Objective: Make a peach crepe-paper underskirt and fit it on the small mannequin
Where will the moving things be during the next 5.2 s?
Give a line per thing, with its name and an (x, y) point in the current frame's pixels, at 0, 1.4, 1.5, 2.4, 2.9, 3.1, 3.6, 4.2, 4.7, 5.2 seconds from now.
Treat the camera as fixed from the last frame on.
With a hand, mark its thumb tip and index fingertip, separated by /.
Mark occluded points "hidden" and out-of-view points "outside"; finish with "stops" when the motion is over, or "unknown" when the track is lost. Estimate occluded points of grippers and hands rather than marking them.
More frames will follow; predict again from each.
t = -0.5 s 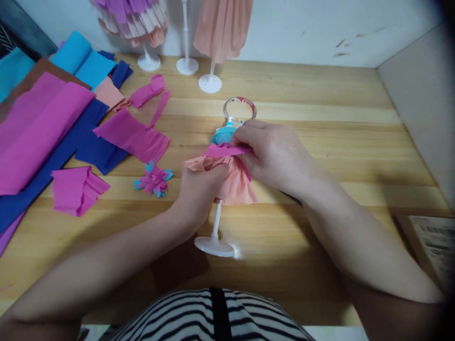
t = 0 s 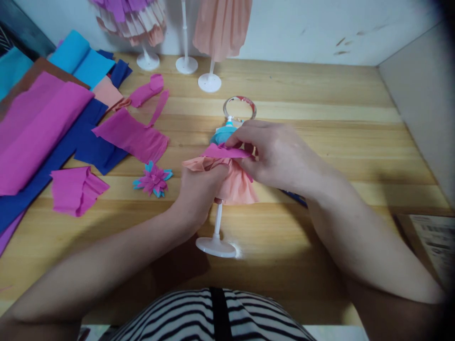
left hand: (232, 168)/(220, 176) (236, 159)/(230, 169) (236, 159)/(229, 170) (233, 163)/(229, 169) (232, 164)/(229, 169) (231, 163)/(226, 170) (241, 168)/(230, 178) (234, 172)/(224, 183) (235, 166)/(226, 176) unknown

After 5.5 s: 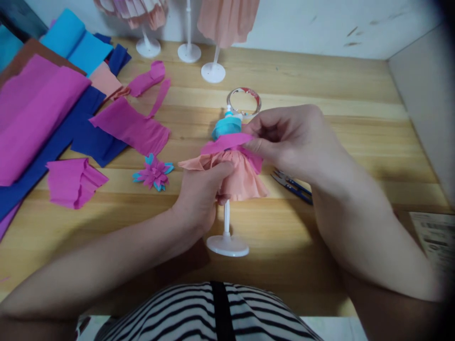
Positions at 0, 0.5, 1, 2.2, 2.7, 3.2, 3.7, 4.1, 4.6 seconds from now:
small mannequin in a teal, magenta and peach paper dress: (228, 159) (228, 160) (228, 160) (232, 162) (233, 163) (232, 164) (235, 165) stops
left hand: (240, 166)/(222, 172) (238, 168)/(224, 169) (238, 168)/(224, 173) (247, 166)/(232, 176) (242, 166)/(232, 170) (238, 159)/(235, 165) (254, 161)/(246, 177) (249, 178)/(235, 183) (247, 164)/(241, 171)
right hand: (239, 145)/(250, 151) (251, 147)/(251, 156) (246, 146)/(250, 152) (250, 147)/(246, 156) (244, 162)/(232, 171) (253, 160)/(247, 152) (256, 153)/(258, 170) (255, 154)/(251, 158) (261, 152)/(254, 160)

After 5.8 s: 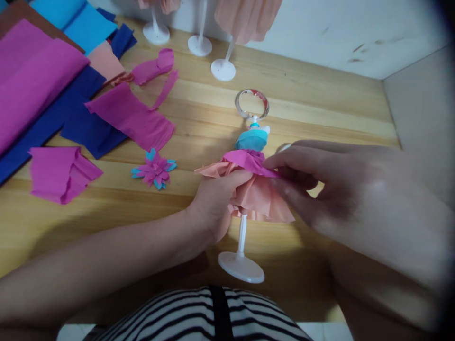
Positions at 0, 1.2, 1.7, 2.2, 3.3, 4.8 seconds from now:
small mannequin in a teal, magenta and peach paper dress: (247, 174) (252, 183) (252, 185) (257, 187) (248, 177) (243, 179)
left hand: (257, 169)/(252, 171) (252, 170)/(257, 181) (258, 180)/(260, 185) (267, 183)/(267, 191) (267, 179)/(266, 196) (250, 179)/(253, 194)
right hand: (279, 172)/(266, 177) (273, 175)/(264, 179) (267, 182)/(267, 192) (269, 120)/(280, 147) (263, 156)/(261, 151) (270, 155)/(262, 166)

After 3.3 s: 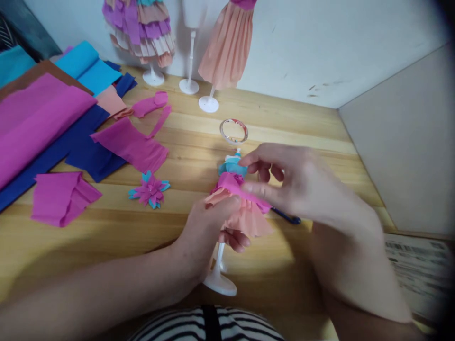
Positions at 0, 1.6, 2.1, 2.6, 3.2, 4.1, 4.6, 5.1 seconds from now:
left hand: (245, 197)/(247, 212) (234, 197)/(237, 211) (234, 199)/(226, 211) (237, 195)/(230, 206) (234, 199)/(235, 205) stops
right hand: (241, 178)/(241, 173) (249, 176)/(243, 185) (245, 179)/(239, 185) unknown

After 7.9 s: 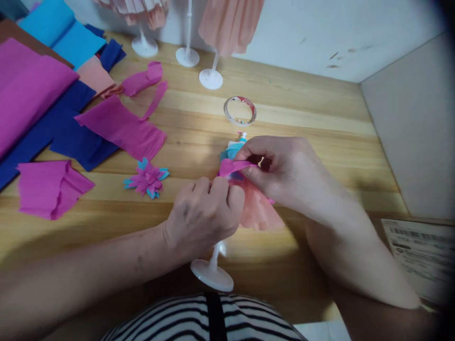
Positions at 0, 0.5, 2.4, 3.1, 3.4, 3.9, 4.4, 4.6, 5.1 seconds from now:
small mannequin in a teal, magenta and peach paper dress: (231, 185) (232, 185) (239, 183) (238, 179) (239, 181) (241, 180) (234, 183) (232, 183) (239, 179)
left hand: (227, 194)/(224, 208) (226, 183)/(220, 199) (236, 188)/(240, 190) (231, 190)/(231, 196) (224, 192)/(225, 201) (237, 214)/(244, 210) (229, 216)/(233, 218) (229, 215)/(235, 213) (230, 211)/(237, 205)
right hand: (246, 164)/(236, 172) (246, 166)/(237, 173) (264, 177)/(260, 184) unknown

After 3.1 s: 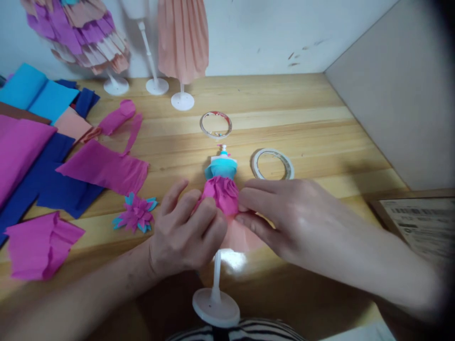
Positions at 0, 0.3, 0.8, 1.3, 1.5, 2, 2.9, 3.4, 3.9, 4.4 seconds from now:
small mannequin in a teal, magenta and peach paper dress: (221, 200) (222, 201) (224, 200) (222, 201) (220, 201) (222, 200) (223, 202) (220, 204) (229, 204) (254, 189)
left hand: (216, 213)/(218, 218) (210, 216)/(214, 224) (223, 241)/(233, 230) (218, 242)/(226, 240) (217, 242)/(226, 235) (217, 237)/(226, 227) (221, 235)/(229, 227) (218, 244)/(225, 232) (219, 251)/(233, 238) (227, 292)/(241, 300)

